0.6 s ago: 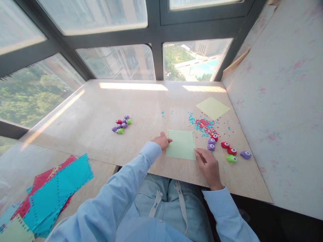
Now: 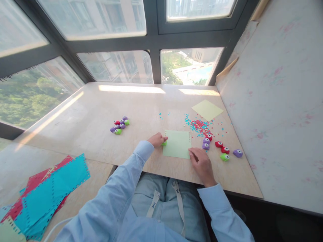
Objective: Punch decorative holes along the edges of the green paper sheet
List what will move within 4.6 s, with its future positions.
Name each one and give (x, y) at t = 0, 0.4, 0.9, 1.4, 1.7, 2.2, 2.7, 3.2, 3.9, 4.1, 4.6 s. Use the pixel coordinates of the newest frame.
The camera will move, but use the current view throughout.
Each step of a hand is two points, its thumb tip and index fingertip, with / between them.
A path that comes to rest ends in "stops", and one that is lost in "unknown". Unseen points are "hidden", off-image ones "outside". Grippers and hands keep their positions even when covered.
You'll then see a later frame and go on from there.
green craft punch: (165, 143) (160, 143) (155, 141) (169, 145) (179, 149) (192, 148) (195, 146) (194, 141) (193, 143) stops
left hand: (166, 138)/(162, 141) (162, 136)/(157, 141) (160, 143)/(156, 141) (171, 148)/(167, 146) (181, 153)/(179, 151) (188, 158)/(190, 151) (188, 156)/(184, 146) (185, 152)/(184, 145) stops
right hand: (191, 153)/(187, 151) (192, 153)/(188, 151) (192, 153)/(188, 151) (187, 156)/(186, 152) (182, 153)/(184, 149) (191, 149)/(195, 146) (198, 148)/(195, 145) (197, 144)/(192, 138) (196, 145)/(194, 141) stops

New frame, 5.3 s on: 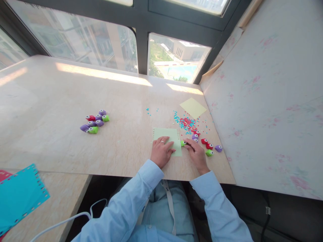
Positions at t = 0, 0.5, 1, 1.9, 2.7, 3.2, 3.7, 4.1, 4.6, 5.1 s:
left hand: (174, 149)/(173, 144) (174, 149)/(174, 144) (174, 149)/(174, 144) (175, 156)/(176, 150) (175, 154)/(176, 149) stops

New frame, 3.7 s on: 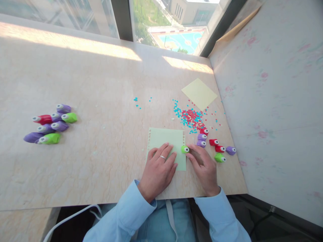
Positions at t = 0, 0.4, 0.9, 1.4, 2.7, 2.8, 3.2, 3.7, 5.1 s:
green craft punch: (185, 149) (185, 149) (185, 148) (185, 148) (184, 148) (185, 148) (186, 149) (196, 151) (196, 153)
left hand: (175, 163)/(177, 156) (175, 164)/(177, 157) (175, 164)/(177, 157) (175, 164)/(177, 157) (175, 164)/(177, 158) (175, 165)/(177, 158) (175, 164)/(176, 158) (175, 164)/(176, 158) (59, 150)/(47, 142)
right hand: (189, 154)/(189, 146) (188, 153)/(188, 146) (189, 153)/(188, 145) (188, 154)/(190, 144) (184, 145)/(191, 144) unknown

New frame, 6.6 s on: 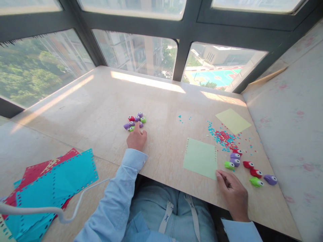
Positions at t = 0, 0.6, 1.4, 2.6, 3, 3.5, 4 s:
purple craft punch: (137, 119) (137, 119) hidden hidden (169, 143) (175, 148) (179, 149)
right hand: (219, 174)/(217, 173) (218, 174)/(217, 173) (219, 174)/(217, 173) (219, 174)/(217, 173) (220, 174)/(217, 172) (221, 174)/(217, 172) (221, 173)/(221, 166)

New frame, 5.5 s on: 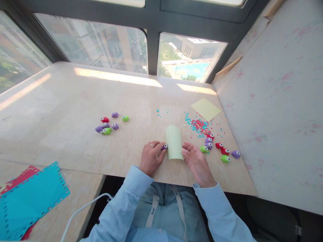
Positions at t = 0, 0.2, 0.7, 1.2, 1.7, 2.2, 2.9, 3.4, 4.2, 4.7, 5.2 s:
light green paper sheet: (174, 143) (177, 144) (183, 151) (182, 149) (182, 149) (182, 148) (179, 147) stops
right hand: (184, 149)/(185, 143) (186, 148)/(191, 143) (192, 154)/(192, 153) (194, 152)/(192, 151) (193, 152)/(191, 150) (193, 152)/(191, 151) (189, 149)/(187, 148) stops

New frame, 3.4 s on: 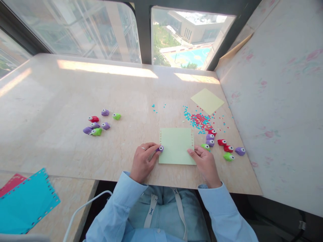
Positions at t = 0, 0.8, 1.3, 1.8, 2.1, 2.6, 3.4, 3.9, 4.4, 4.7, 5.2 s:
left hand: (159, 151)/(161, 147) (159, 152)/(161, 147) (159, 152)/(161, 146) (159, 151)/(161, 146) (159, 151)/(161, 146) (159, 151)/(161, 146) (159, 151)/(161, 146) (160, 151)/(161, 145) (163, 142)/(153, 149) (160, 139)/(147, 148) (166, 144)/(149, 148)
right hand: (188, 149)/(186, 147) (189, 149)/(187, 148) (189, 149)/(188, 148) (189, 150)/(188, 148) (189, 150)/(188, 148) (189, 149)/(187, 147) (183, 158)/(180, 152) (184, 158)/(180, 153) (184, 157)/(181, 153) (187, 157)/(184, 151) (193, 155)/(190, 152)

